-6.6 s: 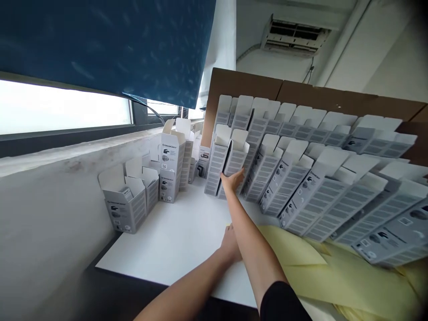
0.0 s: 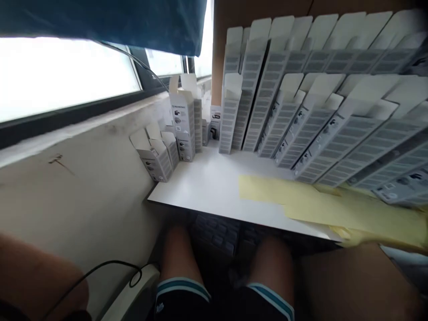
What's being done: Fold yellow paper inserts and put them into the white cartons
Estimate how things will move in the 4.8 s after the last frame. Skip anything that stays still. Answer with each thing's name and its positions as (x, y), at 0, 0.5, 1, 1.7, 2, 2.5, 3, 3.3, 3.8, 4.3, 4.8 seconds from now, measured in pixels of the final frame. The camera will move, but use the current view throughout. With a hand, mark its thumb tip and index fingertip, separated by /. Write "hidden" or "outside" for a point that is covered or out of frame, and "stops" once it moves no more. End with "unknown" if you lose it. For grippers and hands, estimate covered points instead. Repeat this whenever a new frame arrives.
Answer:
yellow paper sheet: (271, 190) (271, 190) (245, 207) (255, 235) (248, 228) (256, 213) (262, 201) (261, 203) (261, 204) (265, 204) (266, 202)
open white carton: (156, 162) (156, 159) (180, 172) (216, 167) stops
open white carton: (169, 150) (169, 150) (169, 150) (169, 150) (169, 150) (164, 150) (186, 161) (197, 151) (211, 133) stops

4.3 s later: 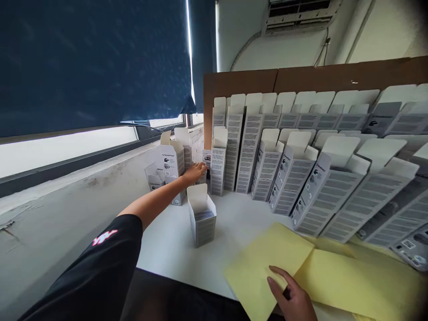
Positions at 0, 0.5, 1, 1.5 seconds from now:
left hand: (200, 172)/(207, 170) (198, 169)/(209, 167) (180, 166)/(161, 148) (180, 180)/(161, 159)

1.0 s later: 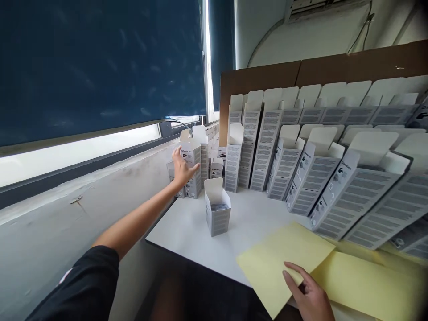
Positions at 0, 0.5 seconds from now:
left hand: (197, 161)/(181, 144) (197, 174)/(180, 154)

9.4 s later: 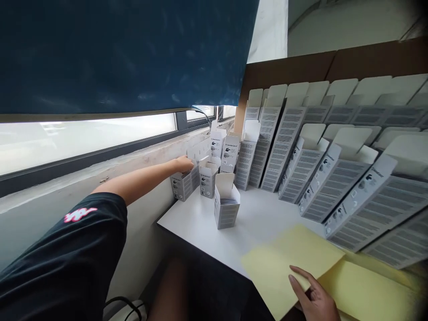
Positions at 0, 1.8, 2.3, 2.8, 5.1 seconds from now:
yellow paper sheet: (289, 266) (289, 262) (289, 267) (289, 272) (276, 274)
open white carton: (227, 206) (227, 206) (227, 206) (227, 206) (268, 217)
bunch of open white cartons: (185, 183) (220, 185) stops
bunch of open white cartons: hidden hidden (183, 182) (161, 197) (195, 194)

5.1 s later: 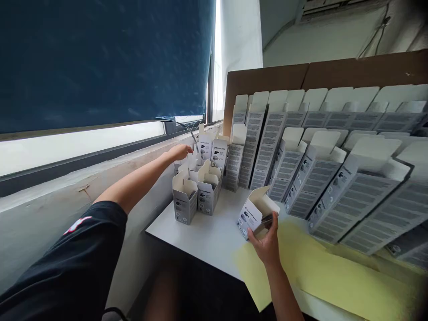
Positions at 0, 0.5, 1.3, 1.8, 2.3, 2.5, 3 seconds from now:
open white carton: (257, 217) (256, 214) (259, 216) (259, 216) (259, 217) (259, 217) (209, 260)
bunch of open white cartons: (183, 164) (184, 170) (125, 255) (193, 231) (199, 227) (182, 227) (182, 227)
left hand: (191, 153)/(193, 154) (189, 168)/(187, 167) (133, 217)/(143, 221) (204, 202)/(208, 206) (209, 197)/(213, 200) (221, 191)/(225, 191) (196, 311)/(206, 237)

